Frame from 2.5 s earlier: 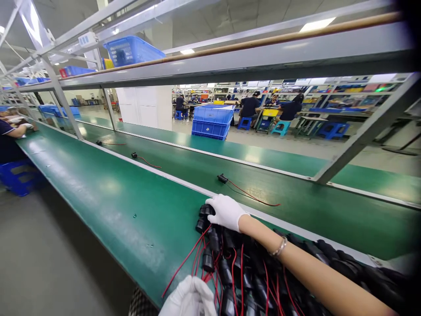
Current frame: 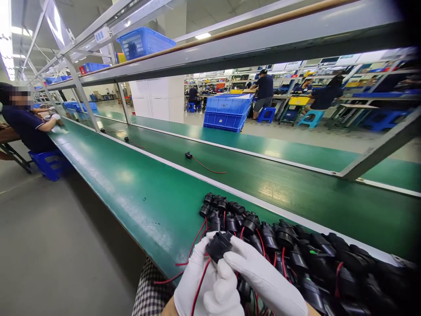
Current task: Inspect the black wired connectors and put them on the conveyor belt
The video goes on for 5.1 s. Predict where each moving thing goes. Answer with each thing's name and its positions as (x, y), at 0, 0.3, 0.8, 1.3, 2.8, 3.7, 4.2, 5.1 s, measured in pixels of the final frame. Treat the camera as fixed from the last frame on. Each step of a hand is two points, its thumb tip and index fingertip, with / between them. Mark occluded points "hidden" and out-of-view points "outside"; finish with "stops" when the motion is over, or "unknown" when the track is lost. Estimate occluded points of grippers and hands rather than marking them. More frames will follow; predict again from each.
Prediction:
black connector with red wires: hidden (321, 171) (265, 190) (188, 161) stops
black connector with red wires: hidden hidden hidden (208, 206) hidden hidden hidden (292, 169)
left hand: (207, 236)/(220, 282) (201, 247)/(203, 240) (196, 252)/(199, 247) (196, 252)/(201, 250) (209, 237)/(227, 240) (228, 265)/(217, 230) (196, 233)/(222, 266) (191, 239)/(191, 231)
right hand: (219, 252)/(207, 243) (303, 176)/(310, 167) (267, 190)/(270, 188) (219, 234)/(213, 216) (219, 248)/(212, 218) (231, 255)/(224, 230) (227, 244)/(220, 235) (284, 171)/(286, 172)

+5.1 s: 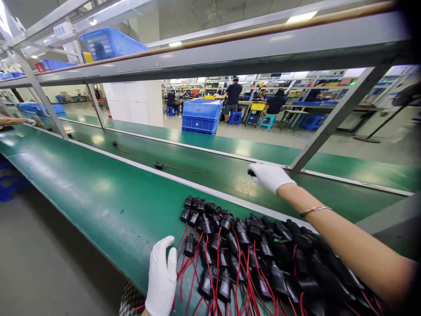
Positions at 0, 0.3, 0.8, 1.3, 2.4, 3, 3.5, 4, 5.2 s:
black connector with red wires: (253, 171) (244, 194) (213, 196) stops
black connector with red wires: hidden hidden (197, 225) (183, 247) (193, 258) (192, 278) (199, 267) (179, 266) (250, 193)
left hand: (172, 251)/(172, 241) (172, 251)/(174, 243) (170, 248)/(177, 246) (190, 243)/(206, 246) (194, 251)/(208, 255) (210, 271)/(210, 245) (214, 276)/(198, 240) (184, 245)/(199, 285) (173, 245)/(180, 246)
right hand: (249, 171)/(251, 172) (242, 191)/(244, 189) (205, 237)/(197, 220) (208, 245)/(198, 220) (208, 259)/(201, 226) (216, 279)/(202, 243) (212, 263)/(204, 242) (208, 252)/(202, 246) (245, 186)/(248, 184)

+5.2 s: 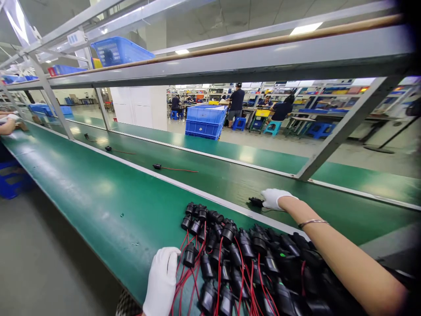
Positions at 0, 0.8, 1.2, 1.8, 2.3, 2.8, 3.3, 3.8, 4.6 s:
black connector with red wires: (255, 203) (214, 205) stops
black connector with red wires: hidden (209, 251) (195, 266) (205, 268) (204, 269) (210, 285) (201, 266) (204, 276) (276, 212)
left hand: (173, 253)/(181, 255) (190, 255)/(210, 258) (205, 278)/(200, 264) (196, 258)/(217, 262) (214, 292)/(209, 259) (212, 295)/(210, 262) (195, 274)/(206, 270) (191, 262)/(216, 306) (176, 270)/(178, 258)
right hand: (250, 195)/(253, 192) (204, 266)/(205, 232) (214, 281)/(198, 243) (213, 283)/(197, 246) (216, 292)/(204, 239) (216, 290)/(201, 264) (213, 265)/(211, 271) (209, 284)/(194, 260) (268, 208)/(270, 205)

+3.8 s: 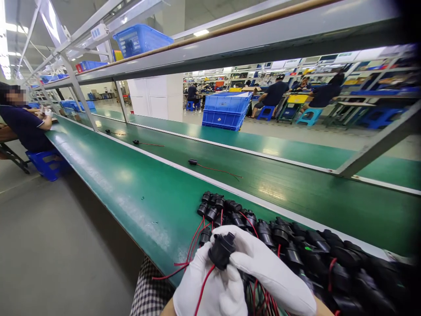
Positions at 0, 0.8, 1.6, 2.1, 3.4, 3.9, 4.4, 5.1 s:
black connector with red wires: (222, 249) (305, 204) (194, 157) stops
black connector with red wires: hidden hidden (232, 199) (205, 235) (215, 240) (220, 251) (225, 242) (220, 247)
left hand: (209, 238)/(233, 276) (192, 247)/(194, 238) (203, 238)/(205, 227) (222, 245)/(215, 233) (217, 239)/(228, 248) (225, 265)/(223, 238) (225, 263)/(218, 236) (223, 247)/(224, 279)
right hand: (228, 254)/(212, 237) (293, 200)/(296, 198) (239, 200)/(231, 201) (225, 244)/(218, 232) (222, 255)/(216, 226) (238, 257)/(227, 236) (231, 242)/(223, 230) (222, 259)/(209, 238)

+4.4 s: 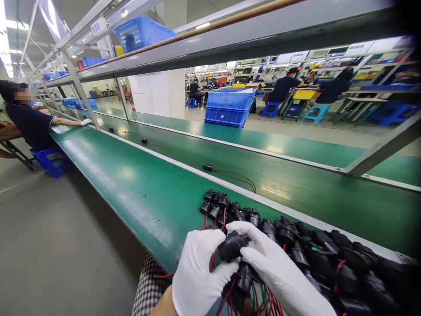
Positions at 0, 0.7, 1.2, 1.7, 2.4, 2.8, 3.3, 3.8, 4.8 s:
black connector with red wires: (233, 246) (227, 251) (384, 146) (311, 204) (285, 193) stops
black connector with red wires: hidden hidden hidden (251, 217) (235, 204) (240, 220) (237, 242) (241, 241) (277, 197)
left hand: (229, 264)/(222, 236) (227, 247)/(228, 280) (194, 237)/(197, 233) (196, 243)/(200, 240) (192, 233)/(200, 234) (223, 230)/(239, 237) (247, 252)/(239, 227) (239, 249)/(230, 225) (209, 223)/(217, 220)
right hand: (236, 242)/(227, 230) (227, 260)/(213, 237) (354, 152)/(364, 147) (292, 190)/(295, 188) (238, 207)/(236, 193) (243, 226)/(237, 209) (256, 245)/(244, 221) (245, 250)/(235, 227) (277, 196)/(268, 191)

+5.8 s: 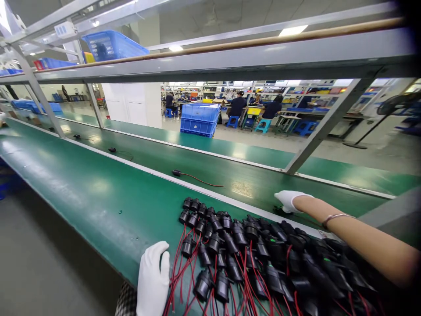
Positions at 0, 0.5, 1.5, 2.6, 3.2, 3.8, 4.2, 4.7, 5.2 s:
black connector with red wires: (281, 209) (201, 177) stops
black connector with red wires: (188, 246) (188, 244) (202, 246) (211, 243) (197, 233) (208, 237) (293, 141) (281, 207) (268, 205)
left hand: (165, 254)/(166, 247) (159, 254)/(166, 248) (196, 248)/(212, 257) (212, 256)/(203, 238) (186, 227)/(206, 255) (202, 235)/(205, 254) (170, 237)/(167, 228) (169, 252)/(168, 243) (167, 252)/(168, 244)
right hand: (265, 190)/(266, 191) (188, 257)/(186, 239) (209, 259)/(195, 228) (210, 249)/(206, 231) (205, 239)/(202, 229) (205, 252)/(202, 246) (285, 149)/(286, 136) (276, 206)/(278, 203) (222, 266)/(225, 257)

